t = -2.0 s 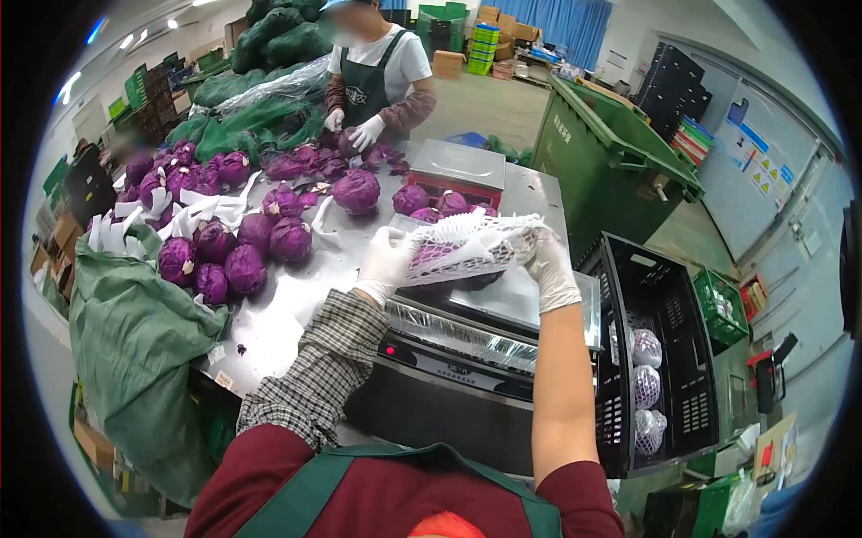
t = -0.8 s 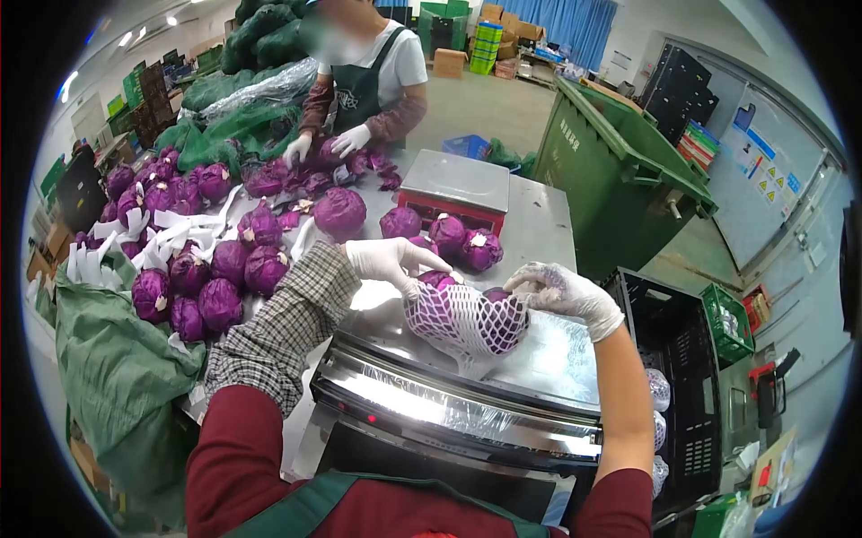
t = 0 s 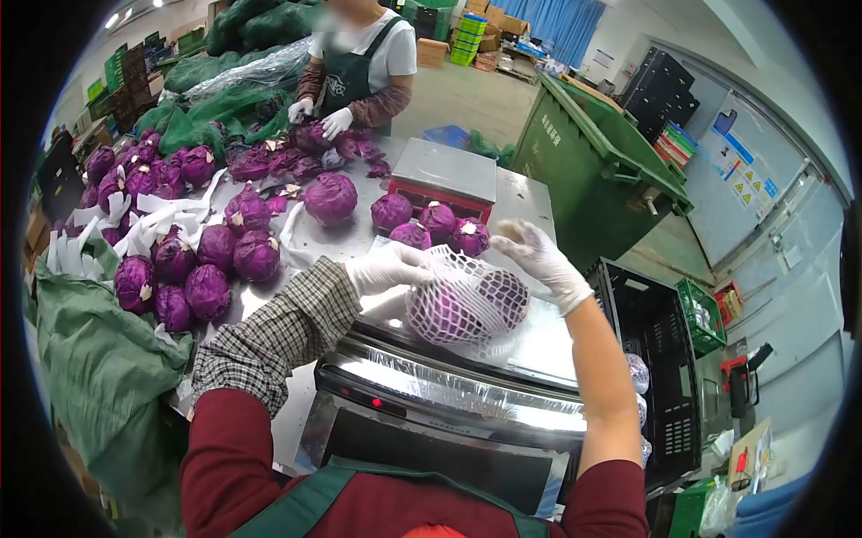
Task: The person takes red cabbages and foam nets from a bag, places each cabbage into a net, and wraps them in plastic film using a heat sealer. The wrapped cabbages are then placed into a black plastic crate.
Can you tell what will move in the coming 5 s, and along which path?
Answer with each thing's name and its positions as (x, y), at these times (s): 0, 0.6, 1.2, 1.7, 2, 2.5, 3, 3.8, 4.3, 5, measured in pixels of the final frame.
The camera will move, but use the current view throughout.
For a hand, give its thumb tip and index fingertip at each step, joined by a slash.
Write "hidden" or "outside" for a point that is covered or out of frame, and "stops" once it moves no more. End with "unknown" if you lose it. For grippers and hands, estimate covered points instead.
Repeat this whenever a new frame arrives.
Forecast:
white foam net: (466, 299) (480, 317) (490, 310) (471, 306) (467, 300) (455, 293) (456, 295) (487, 312) (487, 312) (495, 305)
red cabbage: (438, 312) (451, 325) (489, 332) (460, 323) (454, 323) (454, 314) (454, 317) (492, 334) (492, 334) (498, 329)
red cabbage: (498, 301) (510, 319) (491, 284) (481, 276) (480, 272) (460, 261) (459, 265) (477, 287) (477, 287) (487, 274)
clear plastic film sheet: (455, 390) (455, 390) (455, 390) (455, 390) (455, 390) (455, 390) (455, 390) (470, 395) (489, 414) (495, 320)
left hand: (432, 281)/(441, 278) (446, 291)/(449, 291) (471, 355)/(472, 340) (445, 271)/(446, 261) (455, 273)/(444, 243) (435, 266)/(430, 252) (426, 286)/(427, 290) (370, 373)/(348, 362) (366, 382)/(384, 384) (461, 358)/(462, 268)
right hand: (496, 239)/(496, 231) (488, 236)/(486, 237) (483, 272)/(484, 259) (484, 256)/(497, 252) (487, 227)/(485, 228) (469, 269)/(462, 237) (468, 270)/(487, 240) (575, 414)/(592, 423) (611, 426)/(599, 430) (514, 359)/(523, 287)

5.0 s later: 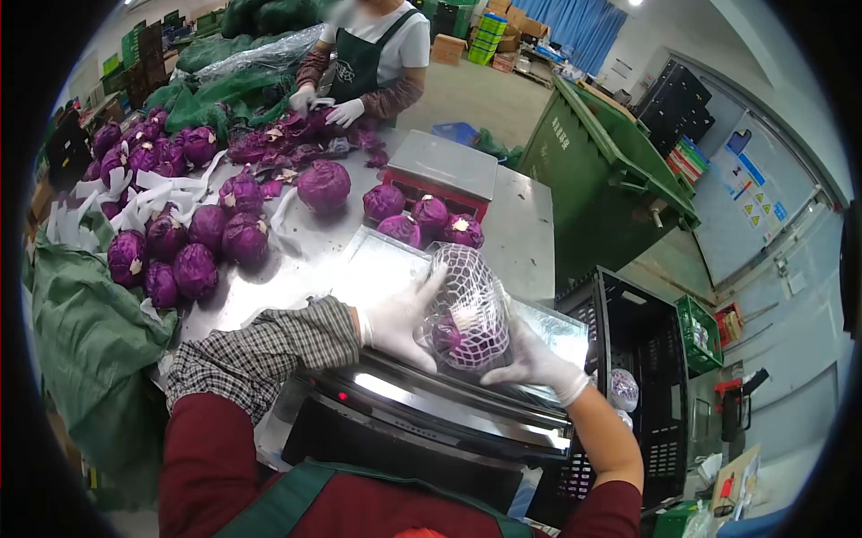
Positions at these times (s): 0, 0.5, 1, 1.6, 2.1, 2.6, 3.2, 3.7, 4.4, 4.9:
white foam net: (466, 307) (447, 513) (387, 506) outside outside outside outside (659, 431) (615, 346) hidden
red cabbage: (467, 334) (444, 510) (393, 479) (360, 515) (369, 525) outside outside (648, 408) (615, 340) hidden
red cabbage: (459, 273) (413, 421) (375, 534) outside outside outside outside (671, 458) hidden hidden
clear plastic film sheet: (467, 323) (445, 512) (406, 498) (349, 535) outside outside outside (659, 431) (615, 346) hidden
left hand: (429, 359)/(438, 265) (434, 514)/(461, 456) (362, 469)/(361, 482) (243, 473)/(246, 491) (393, 506)/(402, 521) outside outside (558, 504)/(573, 458) (347, 430)/(361, 425) (226, 327)/(236, 327)
right hand: (485, 367)/(500, 290) (514, 524)/(499, 467) (446, 528)/(442, 523) outside outside outside outside (686, 455)/(680, 431) (621, 347)/(635, 336) (550, 278)/(554, 278)

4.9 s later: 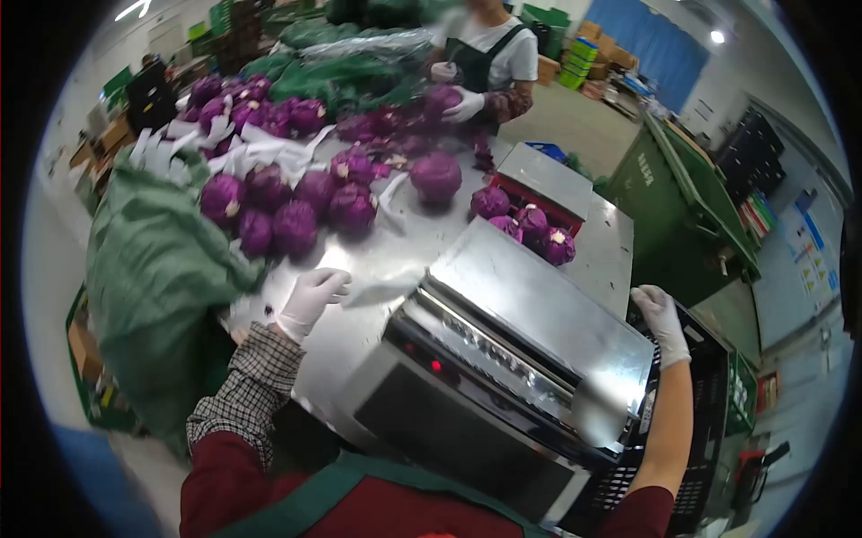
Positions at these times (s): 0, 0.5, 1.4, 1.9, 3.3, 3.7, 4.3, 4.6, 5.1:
red cabbage: (489, 203) (492, 201) (484, 183) (517, 255) (526, 271) (493, 267) (501, 266) stops
red cabbage: (556, 246) (559, 242) (558, 255) (570, 249) (568, 316) (539, 313) (557, 302) stops
white foam net: hidden hidden hidden hidden (217, 151) (208, 134) (289, 260) (308, 279) (316, 351)
white foam net: hidden hidden hidden hidden hidden (195, 148) (215, 258) (230, 267) (277, 294)
left hand: (343, 276)/(349, 280) (481, 198)/(476, 178) (458, 141)/(472, 158) (480, 252)/(496, 200) (240, 165)/(236, 146) (212, 117)/(209, 118) (259, 194)/(257, 180) (299, 257)/(314, 250) (350, 326)/(376, 326)
right hand: (636, 292)/(637, 294) (500, 223)/(529, 223) (541, 224)/(566, 210) (550, 252)/(568, 228) (475, 257)/(514, 225) (376, 226)/(406, 190) (282, 243)/(289, 249) (319, 286)/(322, 284) (403, 336)/(404, 325)

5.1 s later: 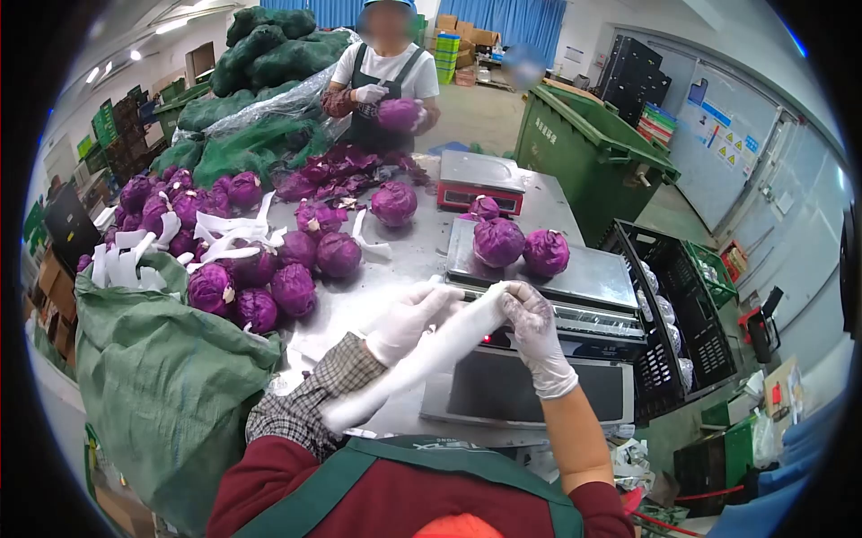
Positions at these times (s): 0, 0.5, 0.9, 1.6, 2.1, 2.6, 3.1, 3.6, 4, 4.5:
white foam net: (431, 350) (482, 375) (491, 339) (559, 287) (531, 246) (520, 250) (530, 240) (530, 247) (532, 266) (529, 256)
left hand: (459, 309)/(471, 303) (458, 324)/(463, 316) (480, 338)/(492, 331) (520, 279)/(524, 298) (487, 216)/(469, 226) (486, 217)/(489, 227) (491, 212)/(500, 204) (504, 233)/(515, 216) (506, 256)/(521, 227) (513, 208)/(514, 214)
right hand: (494, 299)/(488, 294) (518, 295)/(512, 293) (549, 309)/(536, 311) (604, 265)/(598, 255) (580, 240)/(574, 241) (565, 243)/(553, 245) (573, 229)/(552, 219) (569, 241)/(548, 223) (553, 236)/(551, 239) (538, 232)/(533, 223)

